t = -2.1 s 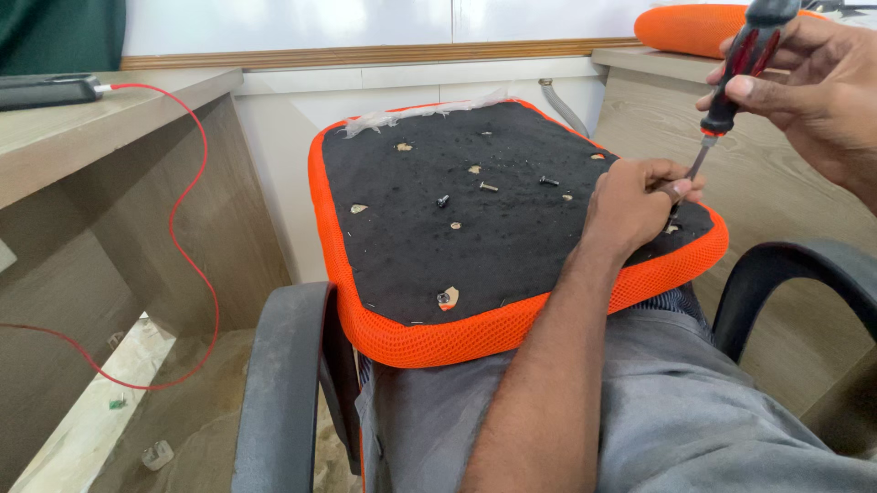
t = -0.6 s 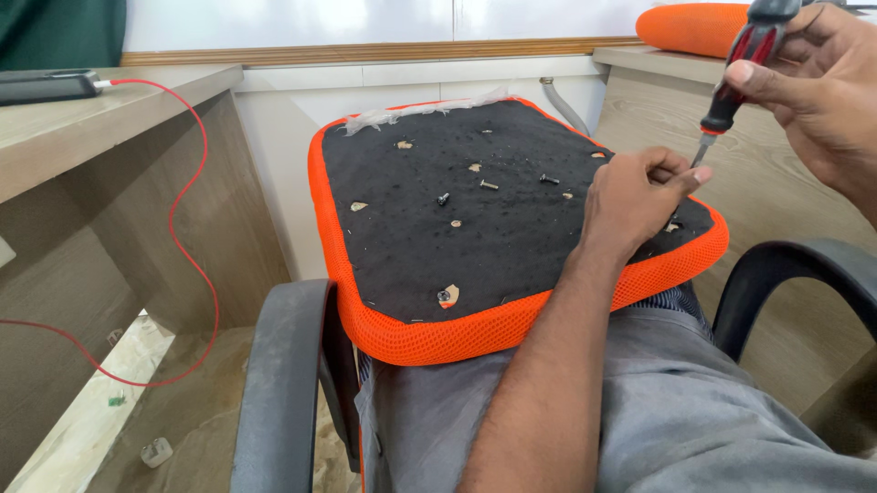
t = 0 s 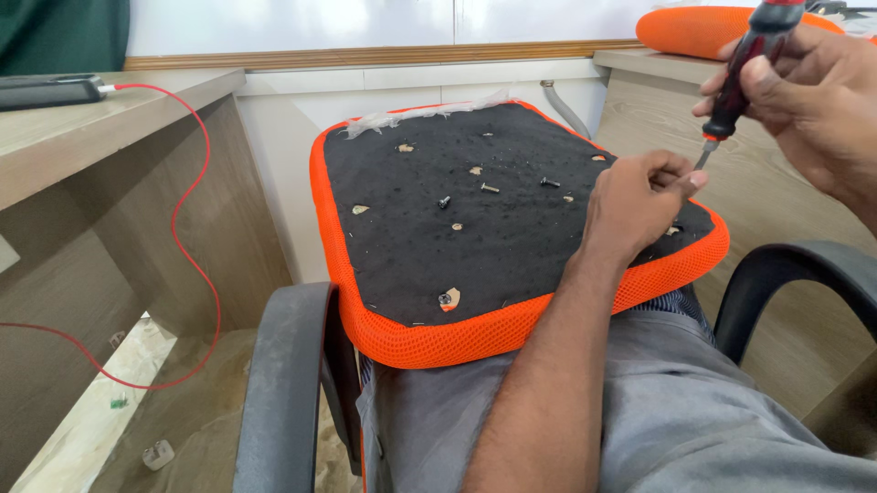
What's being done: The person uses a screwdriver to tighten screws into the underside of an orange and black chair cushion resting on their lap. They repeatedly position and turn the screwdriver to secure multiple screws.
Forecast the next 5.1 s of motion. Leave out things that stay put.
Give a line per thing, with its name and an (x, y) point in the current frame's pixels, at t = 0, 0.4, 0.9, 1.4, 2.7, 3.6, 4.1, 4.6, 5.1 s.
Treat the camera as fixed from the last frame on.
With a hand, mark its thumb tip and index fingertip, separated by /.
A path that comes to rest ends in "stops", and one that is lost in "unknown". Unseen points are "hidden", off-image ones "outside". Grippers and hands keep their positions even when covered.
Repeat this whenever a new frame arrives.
red and black screwdriver: (728, 107) (713, 106) (715, 106) (716, 105) (718, 107) (717, 108) (713, 108) (705, 108) (721, 110)
left hand: (700, 178)/(692, 175) (697, 178)/(689, 175) (701, 179)/(689, 186) (698, 174)/(685, 185) (696, 183)/(687, 182) (695, 183)/(688, 180) (693, 180)/(690, 182) (690, 182)/(689, 187) (696, 188)/(686, 198)
right hand: (743, 59)/(728, 57) (742, 85)/(712, 60) (721, 99)/(704, 69) (717, 97)/(708, 67) (728, 97)/(702, 73) (734, 94)/(705, 74) (736, 96)/(702, 76) (725, 109)/(698, 83) (728, 104)/(701, 79)

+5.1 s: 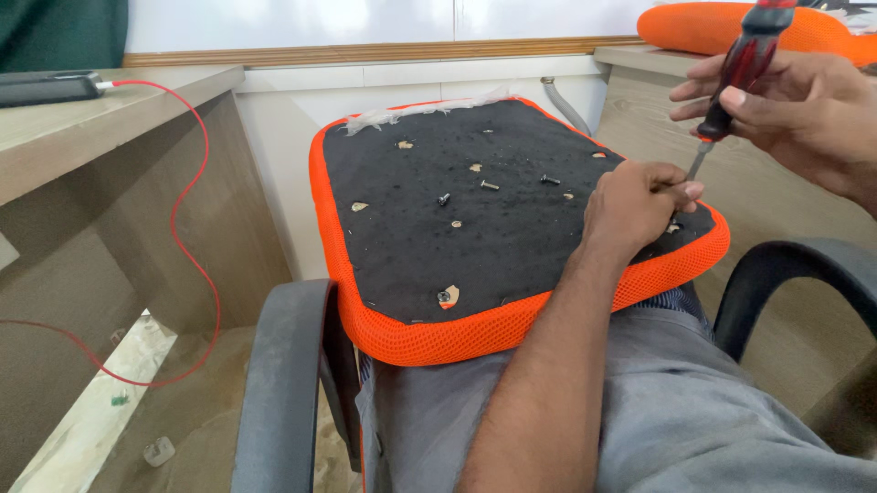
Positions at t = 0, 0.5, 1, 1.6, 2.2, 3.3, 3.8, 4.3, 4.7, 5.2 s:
right hand: (731, 100)/(704, 75) (715, 105)/(718, 72) (712, 110)/(729, 71) (727, 106)/(719, 79) (718, 115)/(721, 88) (719, 113)/(718, 78) (725, 109)/(717, 82) (735, 102)/(717, 75) (719, 105)/(704, 89) (733, 101)/(706, 89)

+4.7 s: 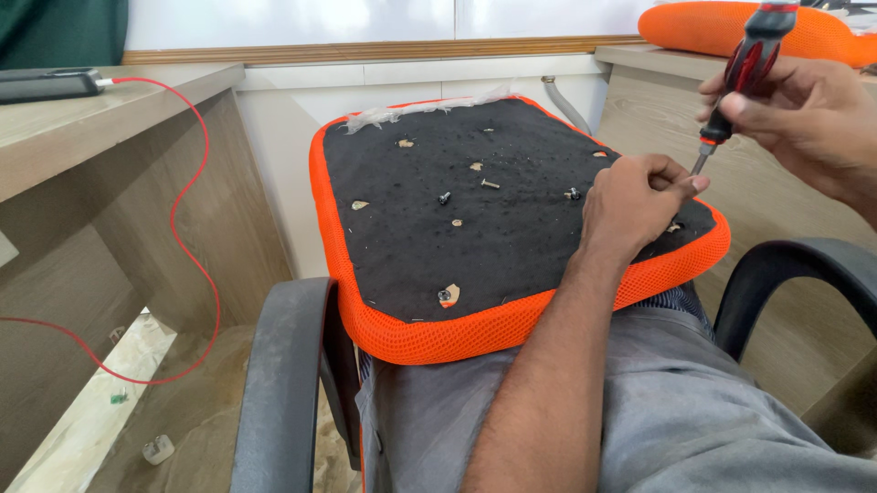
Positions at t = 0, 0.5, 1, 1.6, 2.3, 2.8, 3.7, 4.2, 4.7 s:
left hand: (706, 181)/(686, 186) (704, 181)/(685, 183) (703, 182)/(682, 185) (704, 187)/(683, 187) (702, 186)/(682, 189) (701, 191)/(683, 190) (697, 202)/(680, 193) (697, 203)/(680, 194) unknown
right hand: (723, 103)/(708, 87) (736, 100)/(709, 88) (739, 104)/(702, 92) (748, 113)/(719, 86) (738, 109)/(722, 89) (742, 115)/(710, 77) (768, 72)/(754, 24) (766, 53)/(760, 0) (796, 33)/(793, 21)

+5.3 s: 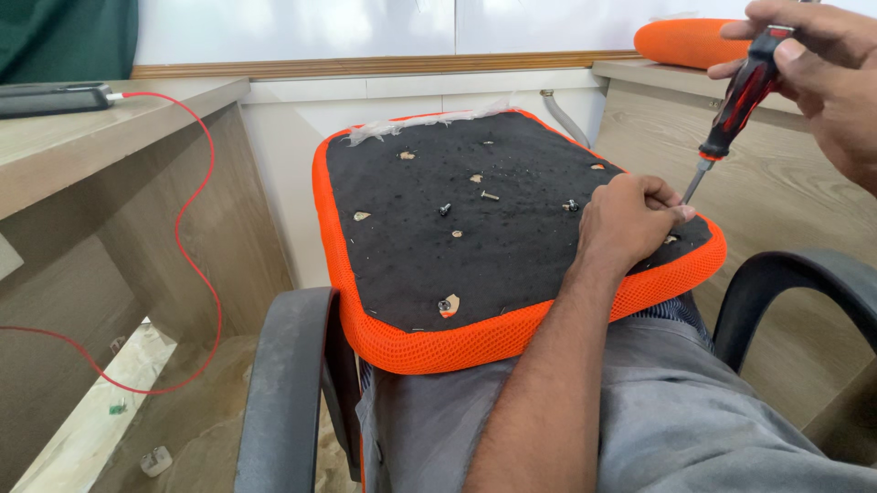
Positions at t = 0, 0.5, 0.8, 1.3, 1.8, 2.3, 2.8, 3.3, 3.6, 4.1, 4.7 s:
right hand: (792, 48)/(760, 22) (779, 61)/(738, 51) (737, 101)/(730, 88) (724, 140)/(714, 110) (721, 154)/(697, 126) (707, 154)/(693, 139) (718, 153)/(690, 135) (733, 156)/(699, 136) (715, 164)/(711, 144) (722, 173)/(692, 152) (725, 160)/(694, 151)

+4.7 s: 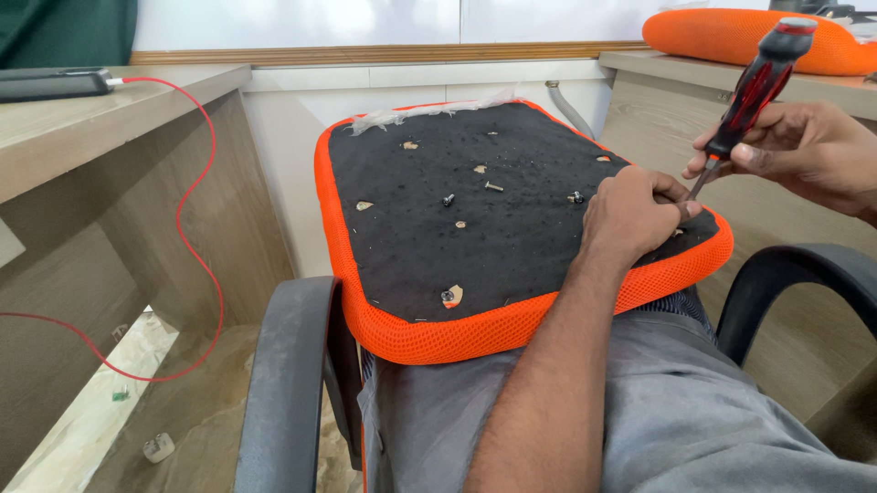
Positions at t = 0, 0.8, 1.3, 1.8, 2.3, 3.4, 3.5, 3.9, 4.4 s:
red and black screwdriver: (734, 125) (734, 123) (733, 123) (729, 124) (737, 124) (740, 123) (739, 122) (732, 120) (714, 123)
right hand: (734, 152)/(702, 143) (737, 146)/(708, 120) (744, 146)/(713, 118) (723, 148)/(704, 124) (737, 145)/(720, 125) (730, 143)/(722, 126) (726, 141)/(723, 126) (727, 137)/(699, 122) (701, 143)/(690, 129)

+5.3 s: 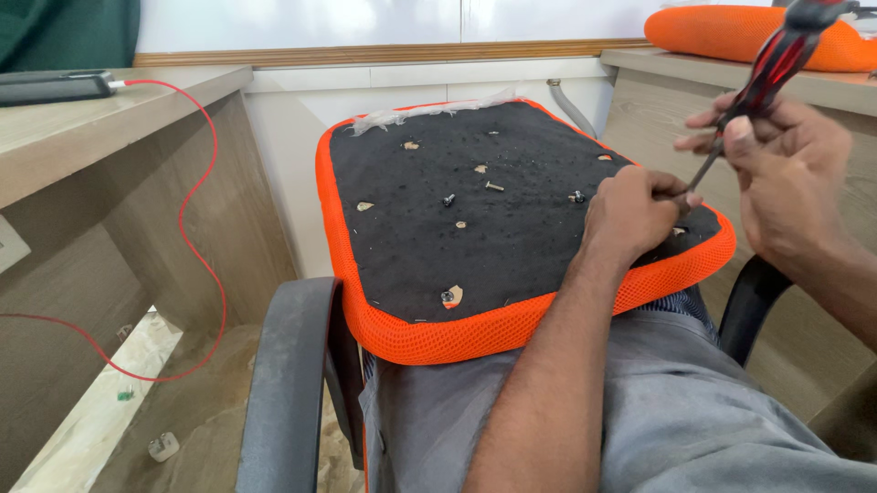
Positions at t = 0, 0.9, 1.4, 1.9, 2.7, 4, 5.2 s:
red and black screwdriver: (747, 110) (600, 160) (548, 183) (555, 188) (576, 183) (646, 162) (670, 181)
orange and black chair cushion: (499, 218) (499, 218) (499, 218) (499, 218) (499, 218) (506, 221) (504, 192)
left hand: (697, 199)/(685, 190) (623, 166)/(619, 186) (557, 184)/(532, 190) (569, 194)/(550, 196) (587, 209)/(563, 201) (575, 227)/(572, 206) (492, 203)/(477, 213)
right hand: (729, 120)/(717, 107) (653, 180)/(636, 189) (631, 205)/(620, 200) (588, 193)/(579, 189) (593, 193)/(587, 197) (631, 176)/(648, 179) (634, 184)/(675, 204)

